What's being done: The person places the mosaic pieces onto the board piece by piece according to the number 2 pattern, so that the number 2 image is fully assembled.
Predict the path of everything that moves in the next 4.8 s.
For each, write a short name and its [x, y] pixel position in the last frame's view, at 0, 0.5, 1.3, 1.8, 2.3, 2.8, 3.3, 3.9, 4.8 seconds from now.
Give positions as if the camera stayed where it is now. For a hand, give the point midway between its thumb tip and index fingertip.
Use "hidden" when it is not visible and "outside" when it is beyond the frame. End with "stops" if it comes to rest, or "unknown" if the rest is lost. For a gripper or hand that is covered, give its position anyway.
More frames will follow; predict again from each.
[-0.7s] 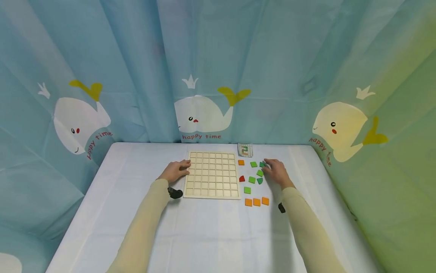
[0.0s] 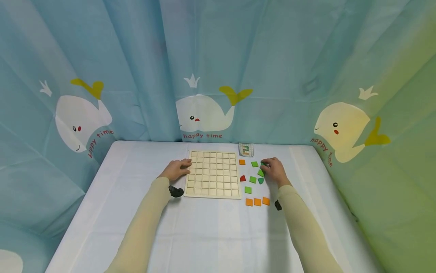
dark green quarter-circle tile: [263, 164] [242, 156] [220, 160] stops
light green square tile: [255, 164] [255, 164] [255, 164] [255, 164] [255, 164] [255, 164] [254, 163] [254, 163] [215, 157]
right hand: [270, 164] [250, 155] [227, 160] [226, 161] [241, 154] [266, 156] [264, 163] [262, 164] [223, 157]

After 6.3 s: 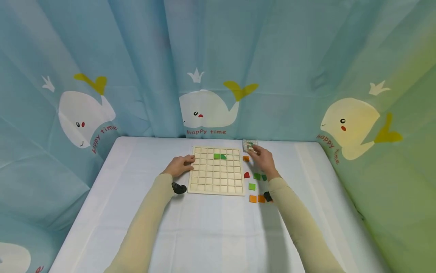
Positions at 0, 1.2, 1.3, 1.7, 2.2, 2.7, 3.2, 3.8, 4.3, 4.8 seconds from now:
orange square tile: [246, 159] [246, 159] [246, 159] [246, 159] [246, 158] [247, 156] [241, 152] [210, 154] stops
right hand: [258, 149] [257, 157] [257, 157] [256, 157] [255, 158] [256, 157] [249, 152] [219, 154] [217, 156] [220, 154]

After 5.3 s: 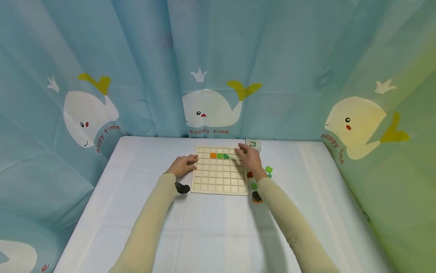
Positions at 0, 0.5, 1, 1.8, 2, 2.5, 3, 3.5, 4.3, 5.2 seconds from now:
light green square tile: [268, 169] [268, 169] [268, 169] [269, 170] [269, 170] [269, 169] [268, 168] [264, 160] [229, 160] [226, 162]
right hand: [246, 147] [281, 159] [282, 167] [281, 170] [280, 169] [279, 169] [279, 168] [274, 161] [238, 160] [244, 157]

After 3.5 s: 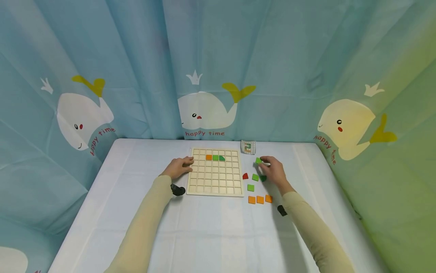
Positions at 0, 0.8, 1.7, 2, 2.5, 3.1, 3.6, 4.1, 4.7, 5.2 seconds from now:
light green square tile: [259, 161] [224, 161] stops
dark green quarter-circle tile: [263, 178] [263, 178] [263, 178] [263, 178] [263, 178] [264, 177] [265, 176] [266, 177] [265, 172] [232, 166]
right hand: [268, 162] [233, 161] [239, 159] [258, 159] [275, 170] [271, 177] [273, 177] [275, 177] [273, 173] [240, 167]

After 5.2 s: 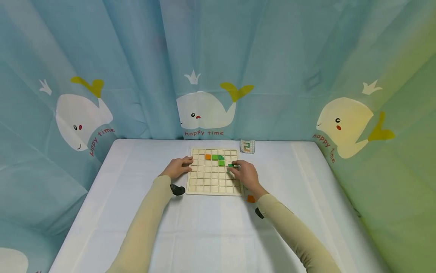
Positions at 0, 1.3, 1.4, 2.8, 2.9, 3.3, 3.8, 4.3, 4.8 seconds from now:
dark green quarter-circle tile: [231, 165] [221, 169] stops
light green square tile: [255, 176] [255, 176] [255, 176] [254, 174] [253, 172] [236, 166] [215, 167] stops
right hand: [239, 166] [249, 169] [254, 169] [263, 174] [261, 172] [245, 166] [223, 167] stops

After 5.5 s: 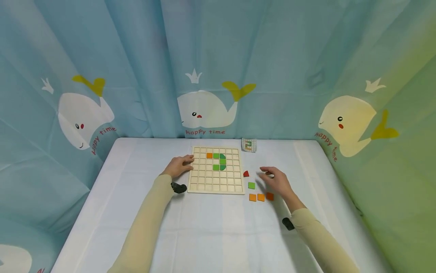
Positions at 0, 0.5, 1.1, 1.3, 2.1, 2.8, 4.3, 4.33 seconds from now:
red quarter-circle tile: [246, 174] [246, 174] [246, 174] [246, 174] [246, 174] [247, 172] [209, 167] [209, 167]
right hand: [268, 172] [274, 177] [259, 175] [256, 175] [252, 174] [253, 174] [216, 167] [216, 168]

